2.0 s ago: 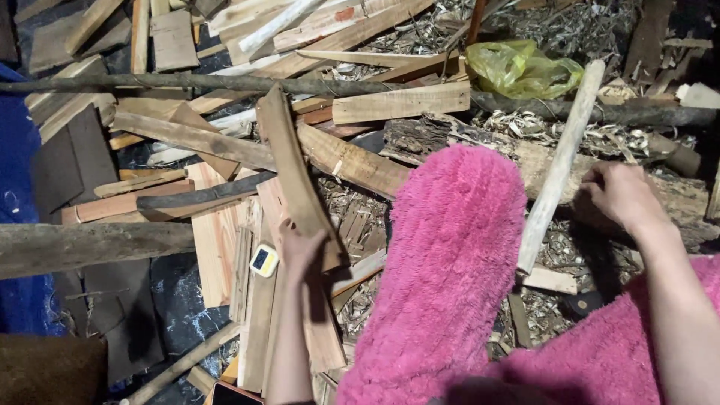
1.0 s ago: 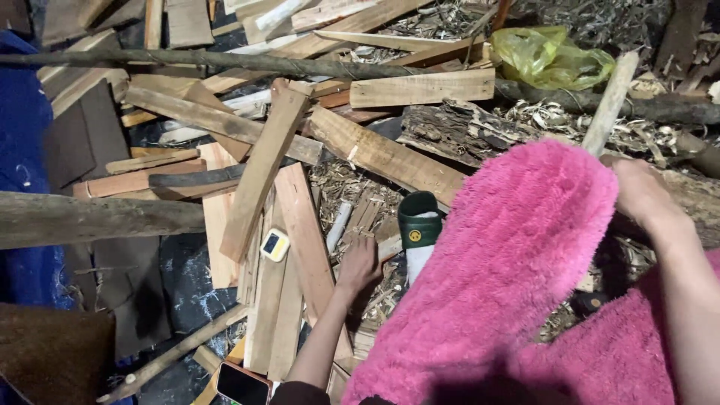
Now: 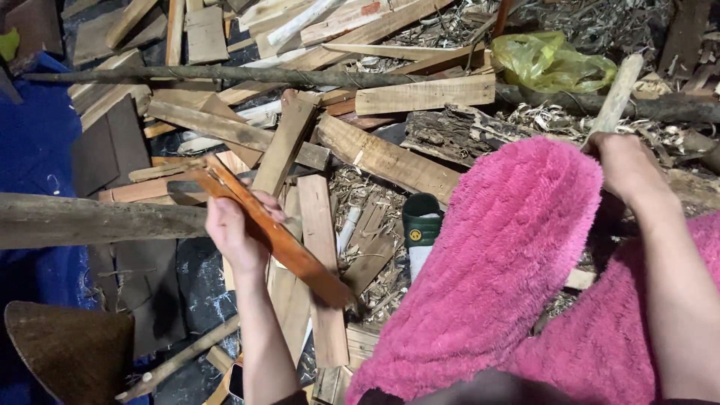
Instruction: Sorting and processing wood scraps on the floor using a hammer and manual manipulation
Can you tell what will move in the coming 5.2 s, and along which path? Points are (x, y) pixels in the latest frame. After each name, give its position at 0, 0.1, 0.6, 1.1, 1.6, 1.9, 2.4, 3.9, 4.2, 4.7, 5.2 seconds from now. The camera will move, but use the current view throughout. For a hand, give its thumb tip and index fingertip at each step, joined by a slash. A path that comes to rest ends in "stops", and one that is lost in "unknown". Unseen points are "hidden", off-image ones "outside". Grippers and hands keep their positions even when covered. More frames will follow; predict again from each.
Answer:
orange wood strip: (276, 236) (260, 231) (270, 233) (349, 204) stops
flat brown wooden slat: (369, 264) (369, 264) (369, 264) (369, 264) (361, 245) (315, 217) (313, 205) (589, 168) (571, 187) (517, 162) (481, 185)
white peeled stick: (613, 107) (613, 107) (613, 107) (613, 107) (613, 107) (613, 107) (613, 107) (613, 107) (608, 131) (508, 94) (481, 117)
left hand: (221, 201)/(245, 181) (201, 204)/(221, 183) (174, 261)/(182, 234) (331, 239)/(335, 239) (366, 260)/(350, 238) (319, 214)/(304, 203) (287, 208)/(285, 187) (562, 178)/(554, 161) (539, 211)/(529, 171) (488, 183)/(469, 148) (478, 202)/(454, 171)
right hand: (591, 154)/(585, 168) (594, 153)/(585, 163) (601, 159)/(588, 157) (586, 157)/(584, 169) (588, 161)/(586, 167) (586, 156)/(582, 164) (588, 162)/(586, 176) (708, 278)/(691, 277) outside (714, 295)/(706, 286) (602, 185)/(600, 184)

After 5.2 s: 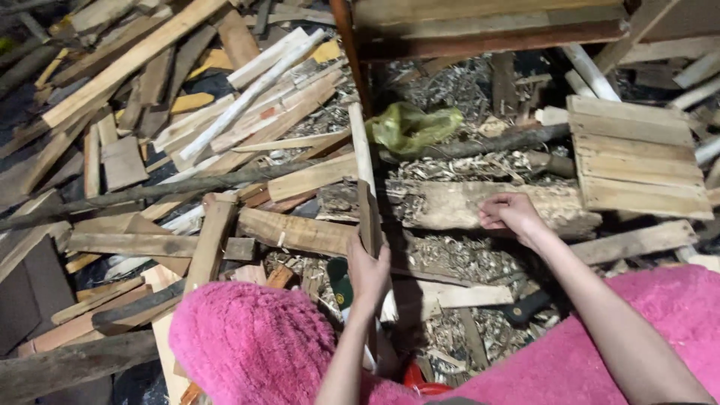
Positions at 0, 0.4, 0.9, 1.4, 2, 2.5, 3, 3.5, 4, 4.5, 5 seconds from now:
flat brown wooden slat: (369, 236) (359, 225) (390, 210) (425, 223) (423, 223) (424, 222) (424, 224) (431, 211) (439, 214) (434, 206) (438, 201)
white peeled stick: (367, 178) (347, 175) (346, 194) stops
hooked machete: outside outside outside outside outside outside outside (662, 332) (677, 332) outside (621, 315)
left hand: (387, 248)/(361, 226) (376, 239)/(351, 223) (396, 214)/(392, 181) (448, 205)/(449, 196) (441, 216)/(446, 198) (442, 216)/(447, 200) (444, 214)/(446, 201) (451, 205)/(432, 178) (449, 226)/(429, 197) (429, 208)/(436, 188) (432, 197)/(444, 198)
right hand: (481, 208)/(482, 207) (440, 135)/(448, 134) outside (677, 361)/outside outside unknown

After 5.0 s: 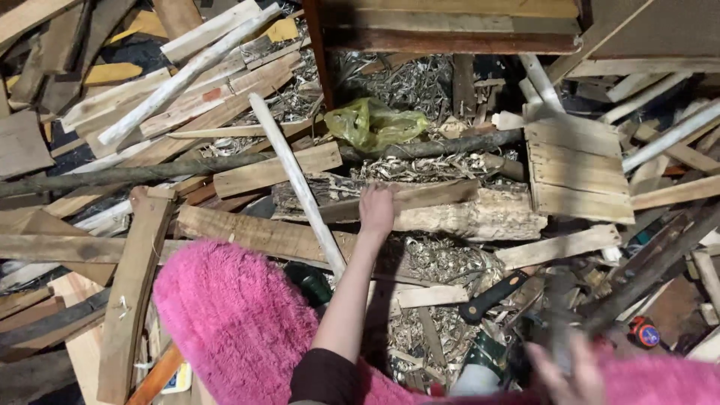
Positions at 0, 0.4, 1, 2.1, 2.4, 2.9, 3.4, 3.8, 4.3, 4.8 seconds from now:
flat brown wooden slat: (399, 200) (409, 203) (405, 209) (404, 211) (403, 210) (395, 211) (377, 209) (364, 200) stops
hooked machete: (559, 309) (499, 261) (468, 265) (512, 241) (463, 258) (458, 254) (461, 256) (481, 260) (453, 272) (474, 271)
left hand: (394, 196)/(406, 197) (413, 192)/(419, 199) (396, 209)/(393, 207) (402, 209)/(401, 206) (399, 218)/(400, 200) (287, 187)/(298, 201) (329, 205)/(327, 195) (293, 185)/(298, 183) (281, 197)/(293, 191) (212, 192)/(240, 200)
right hand: (534, 355)/(546, 334) (490, 330)/(501, 316) (466, 312)/(478, 301) (494, 296)/(506, 289) (462, 300)/(469, 291) (451, 289)/(458, 293) (453, 299)/(451, 291) (466, 300)/(467, 292) (446, 309)/(449, 294) (464, 310)/(464, 298)

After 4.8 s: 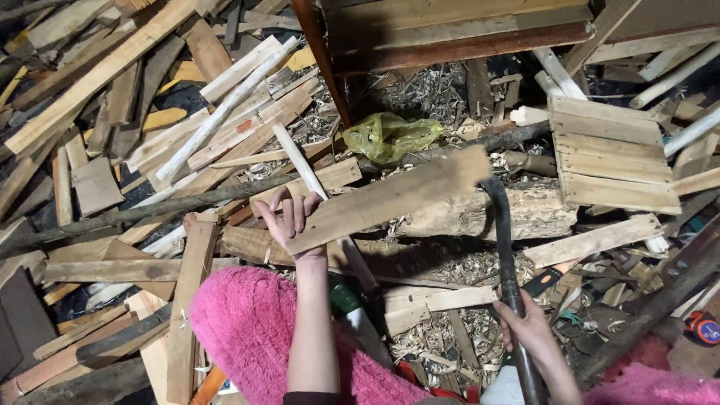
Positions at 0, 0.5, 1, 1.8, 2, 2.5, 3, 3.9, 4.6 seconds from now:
flat brown wooden slat: (388, 200) (392, 216) (399, 202) (506, 171) (503, 173) (457, 158) (428, 181) (407, 195) (402, 197)
hooked machete: (506, 268) (508, 273) (502, 269) (488, 255) (489, 255) (501, 257) (515, 258) (485, 266) (511, 244)
left hand: (248, 206)/(272, 211) (229, 207)/(254, 216) (359, 166)/(373, 151) (467, 201)/(466, 180) (470, 214)/(445, 202) (416, 163)/(408, 155) (387, 179)/(381, 169) (387, 194)/(388, 189) (380, 199)/(378, 187)
right hand: (498, 307)/(498, 295) (497, 306)/(499, 297) (492, 303)/(501, 294) (485, 299)/(494, 281) (485, 298)/(491, 282) (498, 297)/(507, 275) (509, 296)/(527, 272) (488, 316)/(502, 280) (501, 314)/(512, 308)

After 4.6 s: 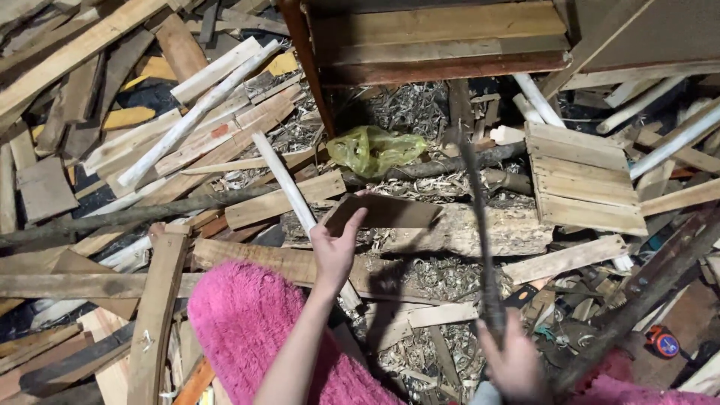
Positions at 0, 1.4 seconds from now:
flat brown wooden slat: (385, 213) (412, 216)
hooked machete: (486, 259) (461, 276)
left hand: (362, 215)/(360, 202) (422, 187)/(424, 172)
right hand: (476, 328)/(486, 322) (465, 329)/(477, 311)

